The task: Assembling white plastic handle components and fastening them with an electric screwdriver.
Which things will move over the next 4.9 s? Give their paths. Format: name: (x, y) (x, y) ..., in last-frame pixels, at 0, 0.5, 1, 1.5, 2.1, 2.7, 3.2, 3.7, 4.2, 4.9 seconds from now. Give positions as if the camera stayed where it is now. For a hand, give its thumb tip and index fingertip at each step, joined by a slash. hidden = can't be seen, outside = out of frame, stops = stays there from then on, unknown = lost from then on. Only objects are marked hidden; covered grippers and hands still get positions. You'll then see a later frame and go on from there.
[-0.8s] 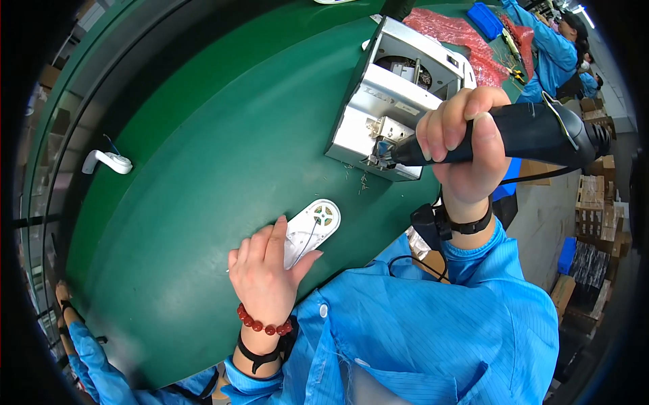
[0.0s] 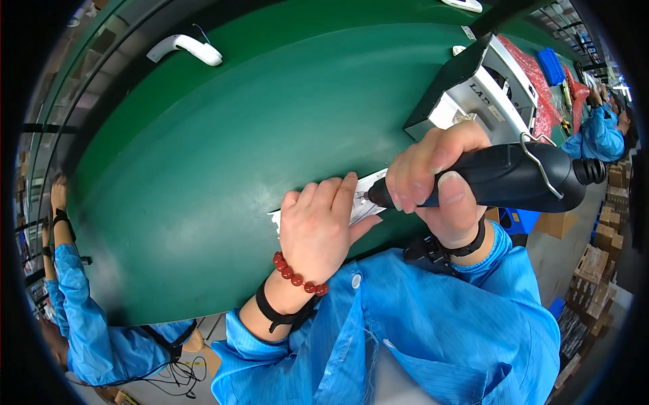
black electric screwdriver: (492, 177) (493, 168) (497, 169) (500, 161) (490, 164) (481, 157) (563, 186) (574, 157) (567, 160) (564, 145)
white plastic handle shell: (340, 206) (337, 202) (332, 206) (334, 205) (334, 205) (335, 203) (227, 43) outside stops
white plastic handle shell: (185, 44) (185, 44) (185, 44) (185, 44) (185, 44) (185, 44) (185, 44) outside (303, 220) (319, 224)
left hand: (364, 220)/(352, 179) (363, 219)/(355, 186) (341, 205)/(342, 199) (337, 204)/(340, 198) (361, 227)/(348, 178) (361, 225)/(351, 175) (237, 59)/(234, 28) (354, 6)/outside (319, 238)/(319, 198) (340, 243)/(326, 199)
right hand: (440, 184)/(441, 154) (446, 164)/(449, 140) (491, 175)/(460, 143) (497, 161)/(472, 132) (431, 166)/(432, 142) (392, 165)/(403, 149) (548, 198)/(539, 170) (588, 164)/(572, 146) (558, 144)/(555, 133) (558, 126)/(549, 120)

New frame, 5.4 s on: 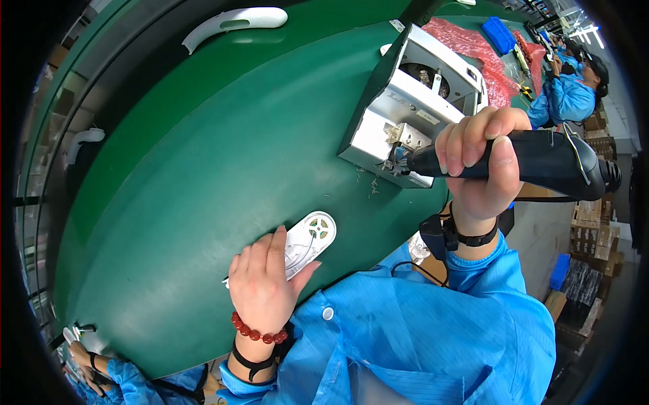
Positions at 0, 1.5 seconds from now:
black electric screwdriver: (512, 160) (409, 190)
left hand: (308, 267)/(282, 231) (321, 258)/(294, 227)
right hand: (500, 143)/(496, 127) (319, 211)/(336, 188)

